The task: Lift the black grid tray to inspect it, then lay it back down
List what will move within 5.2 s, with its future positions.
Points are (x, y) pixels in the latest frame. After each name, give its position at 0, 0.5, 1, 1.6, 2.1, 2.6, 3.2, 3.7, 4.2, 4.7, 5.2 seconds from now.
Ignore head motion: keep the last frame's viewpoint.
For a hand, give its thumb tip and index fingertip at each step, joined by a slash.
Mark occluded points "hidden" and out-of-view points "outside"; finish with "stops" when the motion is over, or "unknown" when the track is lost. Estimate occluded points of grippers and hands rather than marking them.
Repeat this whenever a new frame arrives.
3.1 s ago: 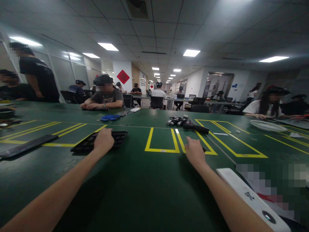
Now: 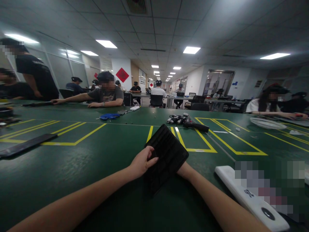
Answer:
black grid tray: (165, 158) (162, 157) (161, 158) (162, 157) (162, 157) (160, 157) (161, 157) (161, 157) (160, 158) (149, 139) (96, 140)
small black device: hidden hidden hidden hidden hidden hidden hidden hidden hidden (168, 151) (192, 147)
left hand: (156, 158)/(154, 153) (134, 147)/(136, 142) (150, 147)/(148, 151) (149, 155)/(151, 156) (151, 156)/(154, 155) (157, 149)/(154, 151) (155, 150)/(151, 155) (154, 152)/(152, 155) (152, 160)/(154, 151) (139, 142)/(135, 142) (105, 139)/(95, 144)
right hand: (162, 160)/(160, 151) (162, 159)/(159, 148) (162, 158)/(159, 148) (163, 158)/(161, 148) (162, 158)/(159, 148) (161, 157)/(157, 149) (161, 158)/(157, 150) (161, 158)/(158, 152) (160, 159)/(157, 152) (169, 155)/(166, 139) (191, 149)/(192, 137)

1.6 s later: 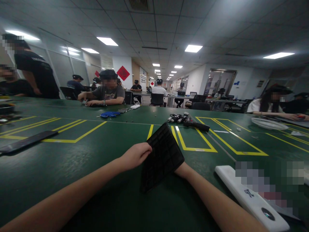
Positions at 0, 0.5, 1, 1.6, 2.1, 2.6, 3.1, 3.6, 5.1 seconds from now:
black grid tray: (162, 156) (162, 156) (160, 156) (161, 156) (161, 156) (160, 156) (149, 137) (95, 138) (98, 137)
small black device: hidden hidden hidden hidden hidden hidden (168, 149) (192, 146) (196, 146)
left hand: (149, 153)/(151, 154) (151, 154)/(154, 154) (157, 148)/(154, 150) (155, 149)/(151, 153) (154, 150)/(152, 153) (152, 159)/(154, 149) (139, 140)/(135, 140) (105, 136)/(95, 141) (142, 151)/(141, 153)
right hand: (163, 157)/(161, 147) (162, 156)/(159, 147) (161, 156)/(157, 147) (161, 157)/(157, 148) (161, 156)/(157, 150) (160, 157)/(157, 150) (168, 154)/(166, 138) (191, 148)/(193, 137) (190, 147)/(191, 145)

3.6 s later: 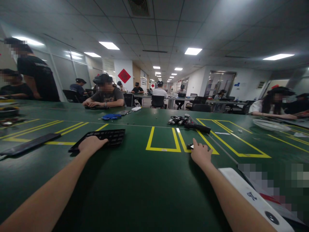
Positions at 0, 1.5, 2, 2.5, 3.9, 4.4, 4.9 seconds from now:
black grid tray: (99, 140) (102, 139) (103, 139) (139, 132) (166, 157) stops
small black device: (194, 148) (197, 148) (197, 148) (178, 147) hidden hidden hidden
left hand: (108, 138)/(98, 143) (144, 153)/(143, 155) (110, 135)/(101, 139) (135, 136)/(131, 137) (157, 150)/(154, 153) (159, 150)/(156, 153) (157, 151)/(153, 157)
right hand: (193, 150)/(194, 138) (191, 149)/(192, 147) (191, 149)/(192, 146) (177, 151)/(178, 141) (163, 155)/(158, 150) stops

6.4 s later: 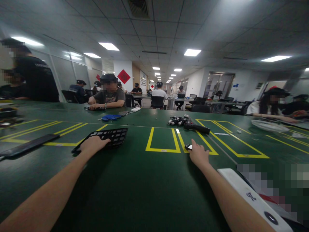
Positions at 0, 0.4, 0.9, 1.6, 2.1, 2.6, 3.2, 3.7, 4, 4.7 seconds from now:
black grid tray: (102, 139) (102, 141) (102, 141) (102, 141) hidden hidden (164, 156) (167, 159) stops
small black device: (192, 149) (196, 151) (196, 151) (194, 149) (193, 149) (179, 149) hidden hidden hidden hidden
left hand: (111, 139)/(102, 144) (123, 138)/(128, 134) (153, 159)/(155, 152) (141, 144)/(139, 146) unknown
right hand: (191, 150)/(192, 140) (176, 151)/(177, 139) (172, 152)/(171, 144) (188, 150)/(189, 147) (188, 150)/(189, 148) (178, 152)/(179, 142) (166, 161)/(163, 150) (164, 157)/(161, 149) stops

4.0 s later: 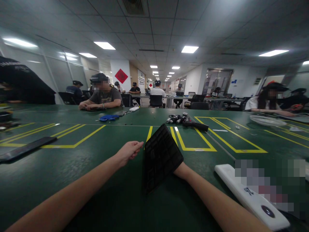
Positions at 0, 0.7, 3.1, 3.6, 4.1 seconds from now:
black grid tray: (162, 157) (161, 157) hidden (90, 144) (90, 144)
left hand: (145, 144)/(142, 148) (152, 151)/(151, 154) unknown
right hand: (160, 155)/(157, 147) (161, 156)/(158, 149) (186, 147)/(187, 136) (166, 153)/(166, 141) (158, 157)/(157, 147)

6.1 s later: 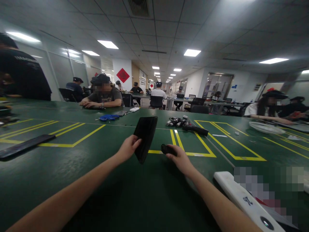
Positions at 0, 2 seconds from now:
black grid tray: (145, 137) (163, 163)
left hand: (140, 140)/(138, 142) (151, 162)/(154, 161)
right hand: (168, 155)/(168, 145) (162, 164)/(159, 158)

